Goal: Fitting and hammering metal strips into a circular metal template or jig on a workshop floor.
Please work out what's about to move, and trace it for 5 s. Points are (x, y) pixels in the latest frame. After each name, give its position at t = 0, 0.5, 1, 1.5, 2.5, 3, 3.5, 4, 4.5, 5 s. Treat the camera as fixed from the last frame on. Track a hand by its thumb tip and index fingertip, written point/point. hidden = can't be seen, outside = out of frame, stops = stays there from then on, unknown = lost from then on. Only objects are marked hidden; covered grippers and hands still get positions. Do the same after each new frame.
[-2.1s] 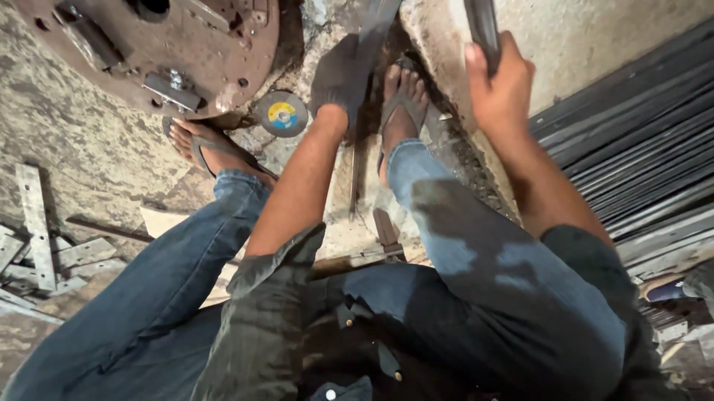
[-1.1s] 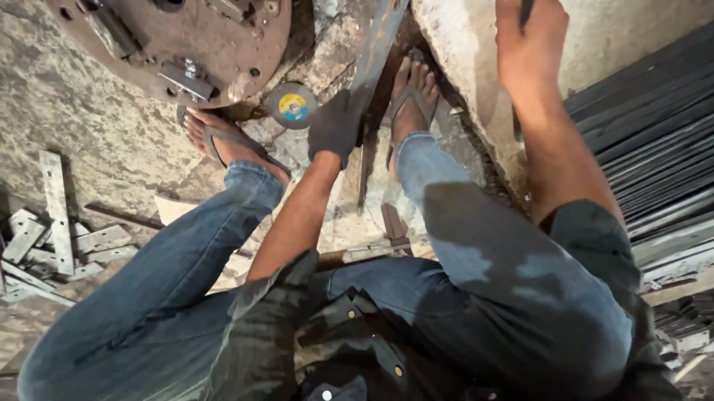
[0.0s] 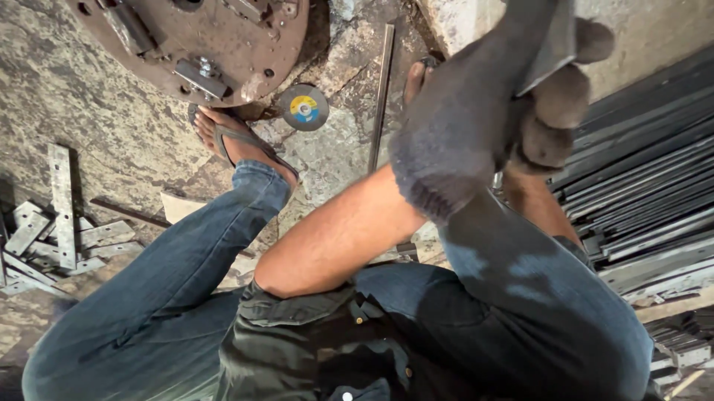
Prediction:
hammer with blue head: hidden (521, 56) (523, 30) (511, 36) (564, 149) (564, 149) (564, 149) (564, 149) (564, 149) (600, 15)
flat steel strip with slots: (554, 45) (427, 26) (428, 17) (423, 19) (454, 54) (473, 49) (429, 48) (428, 80) (438, 37) (424, 9)
left hand: (535, 7)/(590, 53) (422, 46)/(414, 56) (436, 12)/(418, 12) (420, 46)/(413, 45) (425, 113)/(446, 129) (398, 88)/(377, 34) (401, 90)/(426, 115) (418, 81)/(446, 119) (420, 80)/(431, 103) (412, 52)/(408, 69)
right hand: (498, 86)/(494, 88) (502, 88)/(504, 106) (510, 31)/(519, 38) (489, 66)/(500, 78) (513, 26)/outside unknown

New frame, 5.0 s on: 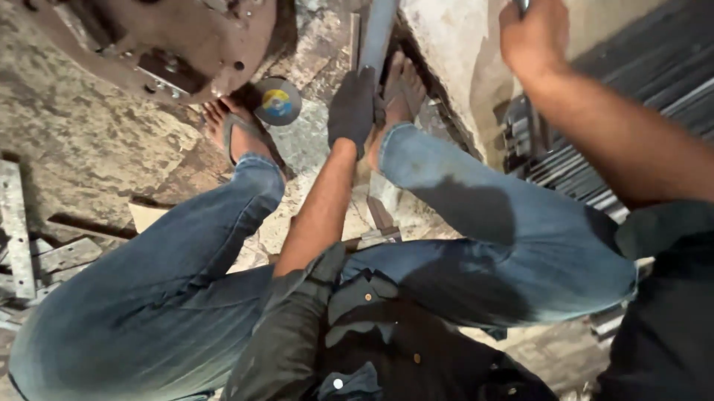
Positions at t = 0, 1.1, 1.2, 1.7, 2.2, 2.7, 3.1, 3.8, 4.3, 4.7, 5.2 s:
hammer with blue head: (524, 17) (437, 90) (437, 97) (490, 72) (505, 186) stops
flat steel strip with slots: (377, 33) (387, 46) (394, 39) (386, 49) (379, 82) (403, 108) (425, 178) (398, 161) (385, 186) (389, 181) (389, 193)
thin square steel bar: (355, 50) (355, 50) (355, 50) (355, 50) (355, 50) (355, 50) (355, 50) (355, 91) (359, 106) (365, 103) (367, 112)
left hand: (372, 72)/(372, 89) (383, 86)/(380, 91) (382, 78)/(385, 101) (375, 111)/(379, 122) (370, 141)/(387, 149) (399, 168)/(392, 189) (368, 160)/(342, 153) (356, 149)/(354, 137) (350, 137)/(350, 99) (359, 140)/(361, 105) (358, 130)/(357, 100)
right hand: (511, 19)/(523, 13) (440, 1)/(433, 34) (441, 5)/(435, 40) (472, 11)/(485, 5) (461, 54)/(475, 34) (396, 113)/(388, 112) (412, 206)/(400, 192) (386, 205)/(386, 187) (377, 217)/(376, 189) stops

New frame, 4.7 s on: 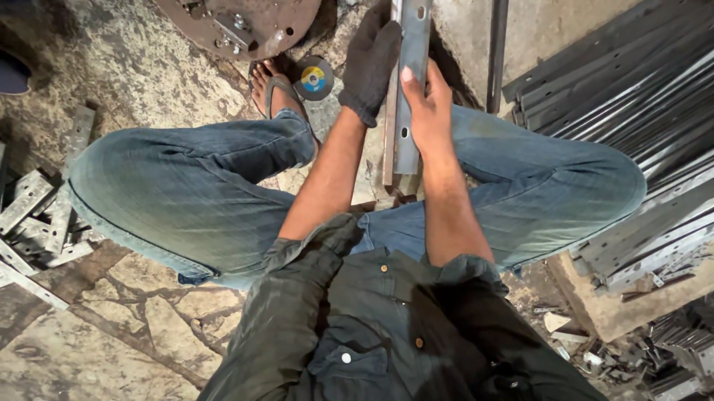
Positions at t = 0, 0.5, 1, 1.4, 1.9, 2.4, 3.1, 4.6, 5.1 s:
flat steel strip with slots: (414, 47) (413, 58) (414, 56) (421, 54) (437, 50) (412, 27) outside outside outside
thin square steel bar: (394, 61) (394, 73) (395, 72) (389, 65) (391, 63) (393, 37) (399, 10) (404, 1) (391, 4)
left hand: (393, 28)/(398, 4) (393, 24)/(395, 8) (395, 23)/(400, 13) (385, 19)/outside (383, 17)/(381, 1) (390, 19)/outside (397, 7)/outside (394, 3)/outside (387, 5)/outside
right hand: (405, 72)/(402, 62) (405, 71)/(402, 57) (407, 71)/(403, 57) (416, 73)/(412, 55) (430, 59)/(425, 53) (408, 65)/(416, 42) (414, 51)/(419, 32) (412, 49)/(417, 27) (403, 49)/(409, 28)

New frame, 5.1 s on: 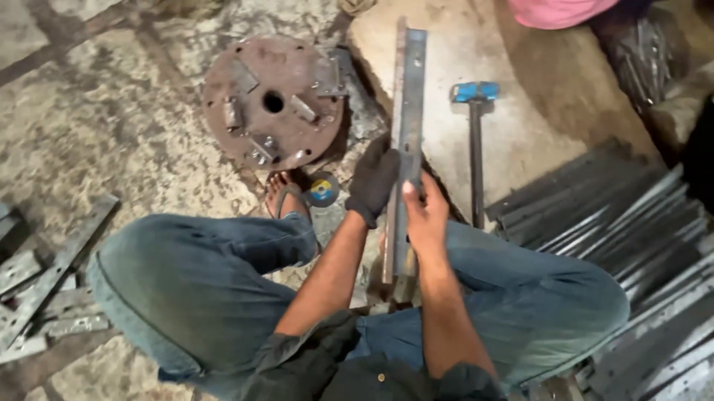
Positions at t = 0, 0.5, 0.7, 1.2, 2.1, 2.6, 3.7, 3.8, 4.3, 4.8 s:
flat steel strip with slots: (411, 148) (415, 152) (413, 148) (367, 156) (356, 157) (363, 156) stops
thin square steel bar: (395, 148) (398, 151) (397, 148) (355, 160) (344, 161) (350, 159) stops
left hand: (395, 152)/(394, 135) (397, 155)/(399, 136) (395, 154)/(395, 135) (352, 164)/(345, 148) (342, 162)/(338, 149) (348, 165)/(344, 150) (349, 156)/(345, 140) stops
right hand: (407, 185)/(412, 170) (409, 186)/(414, 169) (407, 185)/(412, 168) (371, 192)/(372, 178) (363, 188)/(362, 172) stops

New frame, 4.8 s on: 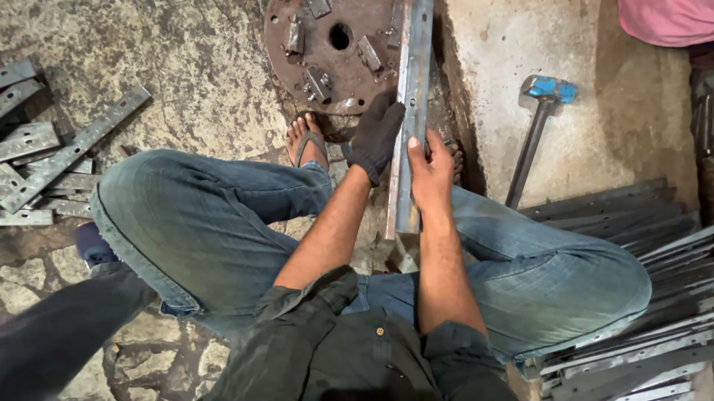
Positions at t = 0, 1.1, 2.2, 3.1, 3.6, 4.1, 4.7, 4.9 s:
flat steel strip with slots: (415, 102) (309, 131) hidden hidden hidden hidden hidden (90, 135)
thin square steel bar: (399, 106) (396, 80) (423, 132) (462, 120) (449, 115) (461, 118) (451, 127) (441, 111)
flat steel strip with slots: hidden hidden hidden hidden hidden (655, 280) (582, 177) (488, 119)
left hand: (400, 107)/(400, 90) (392, 78)/(388, 62) (429, 94)/(428, 72) (463, 119)/(470, 102) (449, 120)/(457, 102) (462, 122)/(467, 103) (456, 111)/(458, 91) (444, 103)/(445, 78)
right hand: (410, 141)/(412, 127) (355, 168)/(353, 149) (505, 107)/(514, 106) unknown

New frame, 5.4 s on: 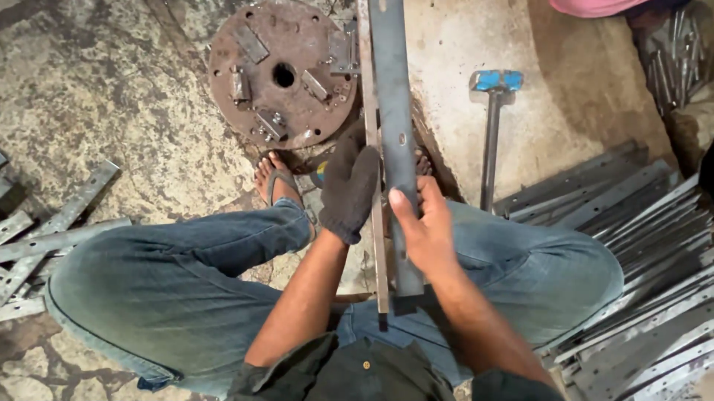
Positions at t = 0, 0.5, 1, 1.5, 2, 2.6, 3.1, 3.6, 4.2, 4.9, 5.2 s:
thin square steel bar: (373, 145) (376, 147) (373, 148) (378, 144) (380, 145) (380, 153) (380, 152) (371, 146) (378, 149) (386, 154) (390, 156)
flat steel strip with slots: (396, 139) (396, 147) (393, 149) (398, 144) (401, 144) (401, 149) (401, 148) (410, 147) (398, 150) (406, 154) (410, 154)
left hand: (371, 149)/(370, 121) (374, 158)/(374, 131) (372, 157)/(370, 125) (376, 157)/(373, 126) (379, 160)/(375, 128) (378, 159)/(374, 128) (375, 158)/(374, 128) (370, 151)/(365, 124) (376, 158)/(377, 128) (386, 163)/(387, 135) (387, 165)/(384, 134)

